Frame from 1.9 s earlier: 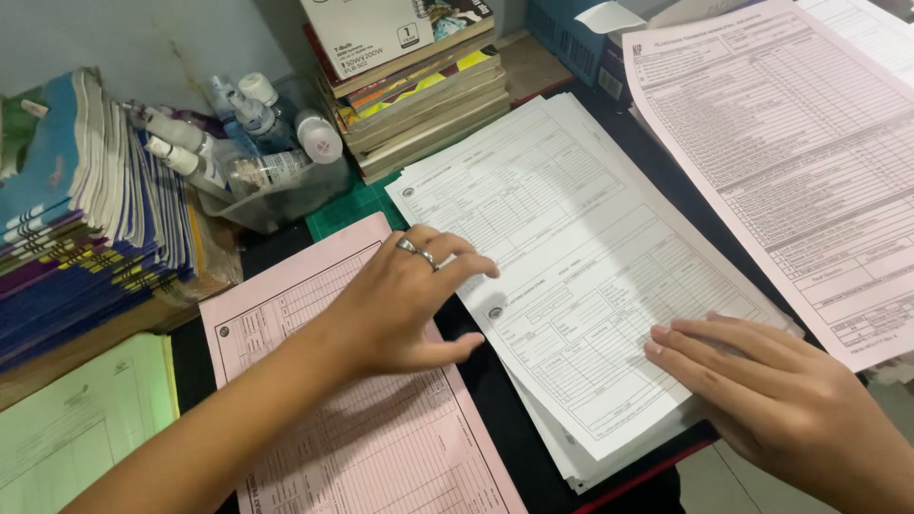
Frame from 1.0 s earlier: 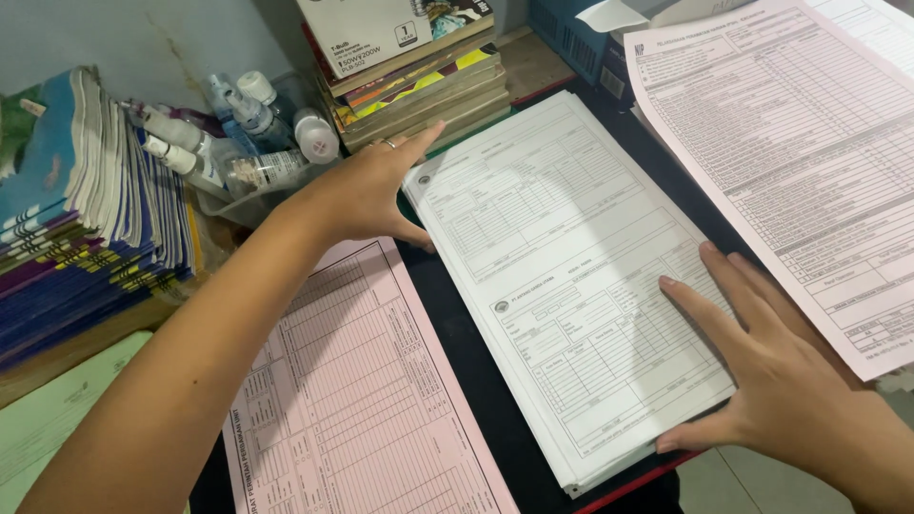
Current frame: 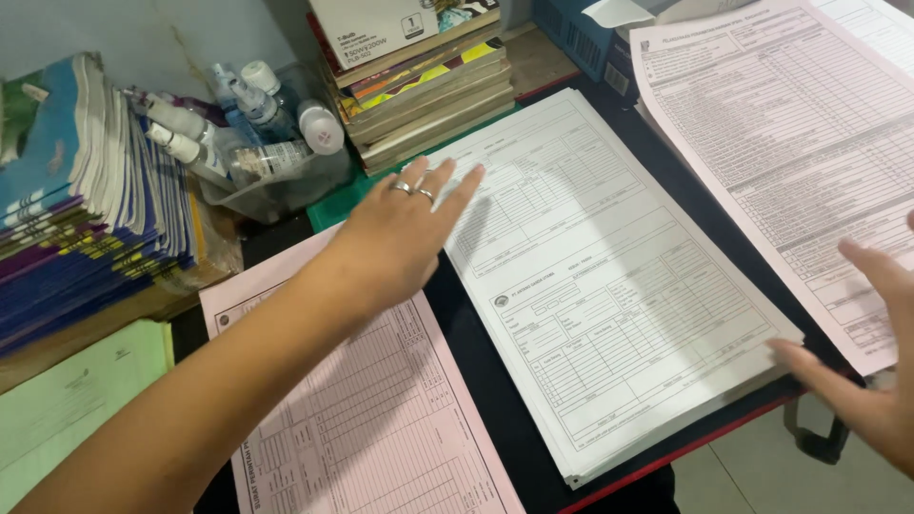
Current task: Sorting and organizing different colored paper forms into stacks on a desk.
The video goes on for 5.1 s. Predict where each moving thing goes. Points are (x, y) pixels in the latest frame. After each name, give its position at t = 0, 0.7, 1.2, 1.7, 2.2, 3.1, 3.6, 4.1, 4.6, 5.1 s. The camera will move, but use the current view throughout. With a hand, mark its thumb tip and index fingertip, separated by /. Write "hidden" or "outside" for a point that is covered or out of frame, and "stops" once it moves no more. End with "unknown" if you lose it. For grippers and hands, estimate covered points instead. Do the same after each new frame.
pink NIP checklist form: (800, 164) (473, 268) (319, 324) (293, 358) (324, 379) (321, 385) (323, 395) stops
left hand: (417, 242)/(477, 170) (362, 348)/(391, 225) (276, 345)/(290, 315) (217, 373)/(225, 331) (211, 360)/(179, 299) (231, 354)/(199, 318) (238, 368)/(212, 337) (241, 363)/(219, 333) (243, 362)/(227, 338) (240, 353)/(201, 334)
right hand: (774, 354)/(847, 232) (439, 502)/(428, 461) outside/(285, 477) (351, 296)/(345, 246) (388, 291)/(358, 266) (374, 312)/(381, 293) (375, 297)/(370, 269) (378, 307)/(369, 278) (381, 311)/(367, 280) (372, 288)/(367, 259)

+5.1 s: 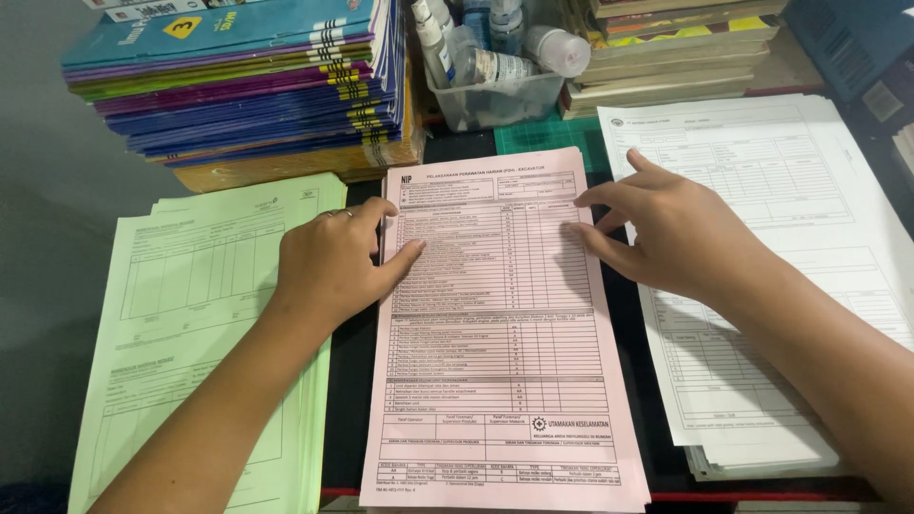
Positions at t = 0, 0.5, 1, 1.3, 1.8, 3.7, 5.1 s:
pink NIP checklist form: (494, 314) (493, 313) (492, 313) (495, 312) (493, 312) (555, 308) (555, 308)
left hand: (420, 248)/(389, 218) (416, 249)/(396, 203) (416, 249)/(404, 219) (419, 246)/(404, 214) (414, 243)/(390, 212) (865, 238)/(908, 241) outside
right hand: (576, 237)/(579, 207) (567, 253)/(569, 221) (569, 250)/(573, 220) (575, 234)/(581, 205) (577, 234)/(585, 210) outside outside

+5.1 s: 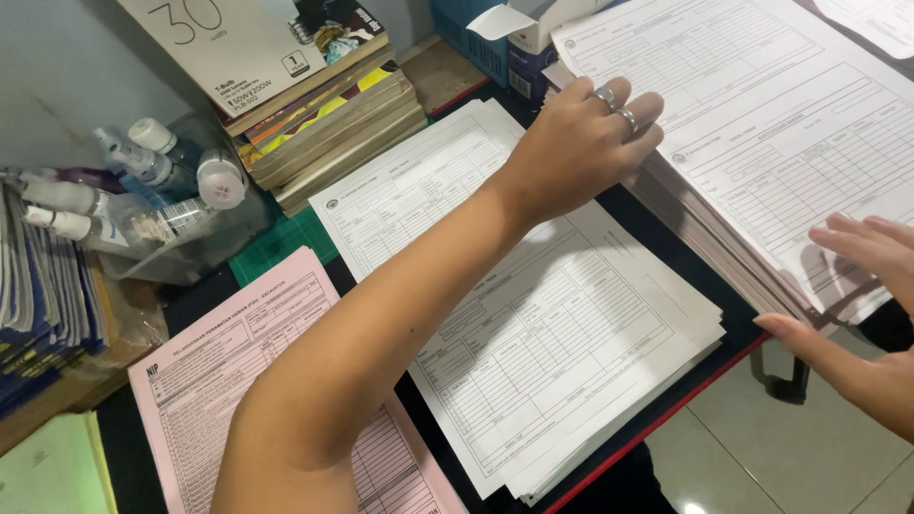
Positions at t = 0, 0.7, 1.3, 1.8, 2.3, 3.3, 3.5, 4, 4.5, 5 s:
white form with two tables: (743, 136) (649, 241) (496, 277) (496, 262) (510, 274) (507, 293) stops
left hand: (630, 130)/(635, 138) (521, 237)/(502, 252) (365, 334)/(352, 160) (389, 316)/(377, 155) (386, 307)/(381, 160) (405, 244)/(375, 147) (401, 228)/(380, 157) (384, 328)/(391, 159) (380, 319)/(398, 168) (382, 315)/(399, 167)
right hand: (770, 335)/(819, 225) (799, 409)/(752, 283) (586, 446)/(544, 339) (618, 365)/(601, 241) (624, 353)/(619, 272) (633, 438)/(602, 261) (645, 436)/(611, 245) (635, 419)/(601, 249) stops

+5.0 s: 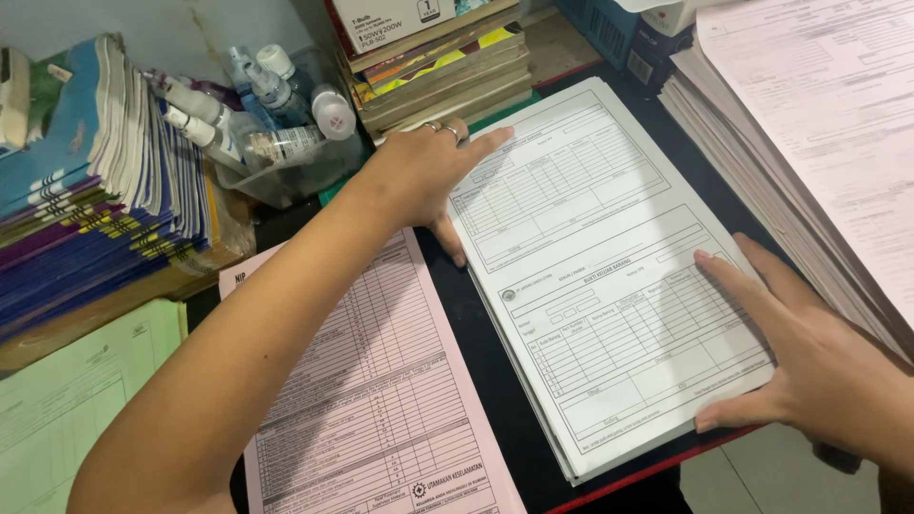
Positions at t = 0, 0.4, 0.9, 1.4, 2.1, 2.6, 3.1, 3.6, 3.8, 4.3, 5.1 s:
white form with two tables: (596, 268) (598, 269) (599, 273) (623, 239) stops
pink form with text boxes: (828, 121) (828, 121) (828, 121) (828, 121) outside outside (574, 364) (361, 402) (316, 435) (311, 429) (269, 436)
left hand: (458, 271)/(506, 128) (455, 270)/(502, 124) (450, 270)/(519, 122) (458, 300)/(525, 143) (724, 212)/(837, 192) (786, 187)/(803, 203) (409, 355)/(419, 340) (236, 418)/(254, 420) (238, 431)/(231, 452) (234, 415)/(201, 451) outside/(307, 447)
right hand: (697, 427)/(701, 251) (687, 319)/(712, 178) (656, 267)/(661, 163) unknown

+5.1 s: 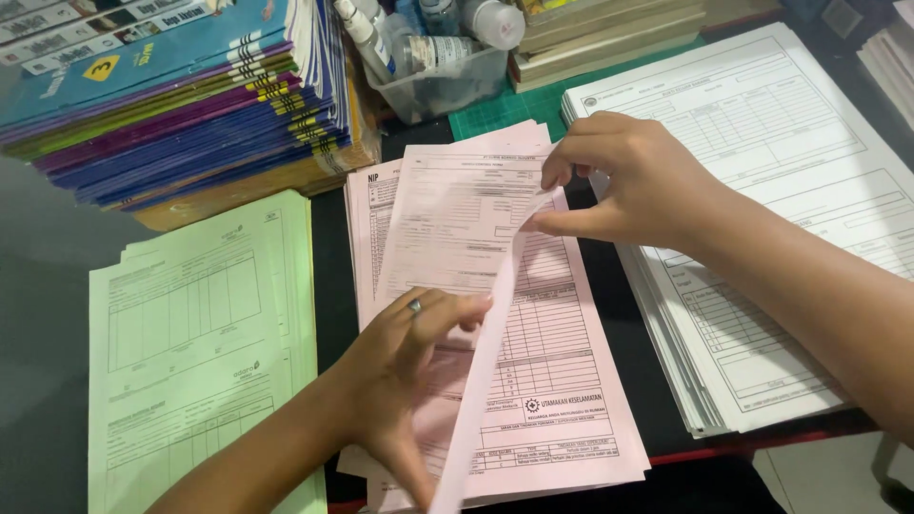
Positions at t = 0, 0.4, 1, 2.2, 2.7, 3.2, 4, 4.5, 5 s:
pink form with text boxes: (464, 293) (457, 275) (518, 310) (485, 296) (489, 301) (487, 299) (486, 290) stops
left hand: (446, 509)/(485, 317) (354, 496)/(435, 324) (386, 251)/(376, 209) outside/(688, 456) (585, 456)/(611, 407) (577, 487)/(603, 417) (575, 452)/(613, 399) (583, 410)/(594, 361) (568, 391)/(593, 379)
right hand: (533, 228)/(550, 192) (534, 199)/(549, 180) (602, 168)/(581, 160) (552, 210)/(546, 178) (564, 213)/(557, 185) (569, 222)/(558, 193) stops

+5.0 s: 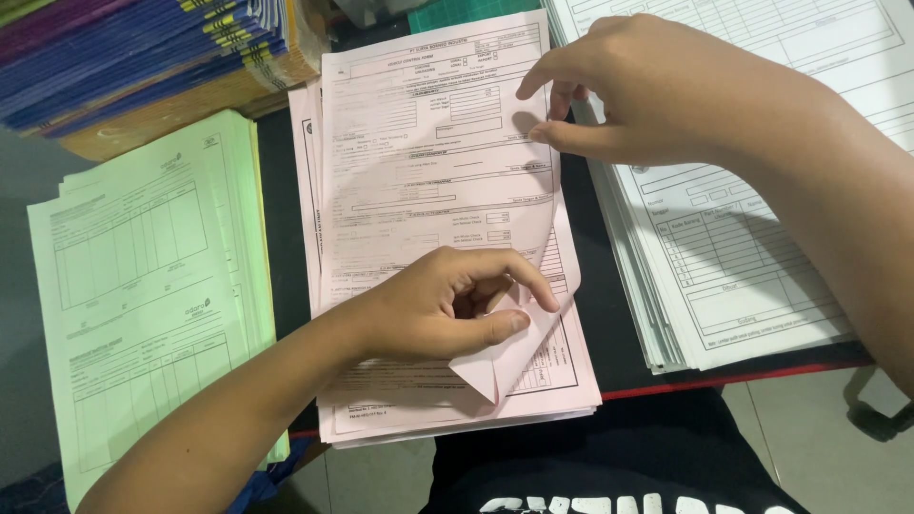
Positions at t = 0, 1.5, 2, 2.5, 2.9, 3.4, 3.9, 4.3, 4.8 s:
left hand: (522, 325)/(550, 312) (525, 386)/(509, 372) (489, 371)/(477, 351) (453, 315)/(463, 305) (439, 318)/(443, 304) (471, 342)/(508, 271) (447, 370)/(532, 267) (444, 375)/(529, 275) (459, 380)/(539, 264)
right hand: (532, 138)/(531, 105) (544, 140)/(527, 116) (545, 146)/(530, 116) (539, 162)/(522, 137) (532, 278)/(495, 272) (535, 276)/(521, 259) (551, 274)/(570, 279) (552, 273)/(569, 281) (562, 267)/(571, 272)

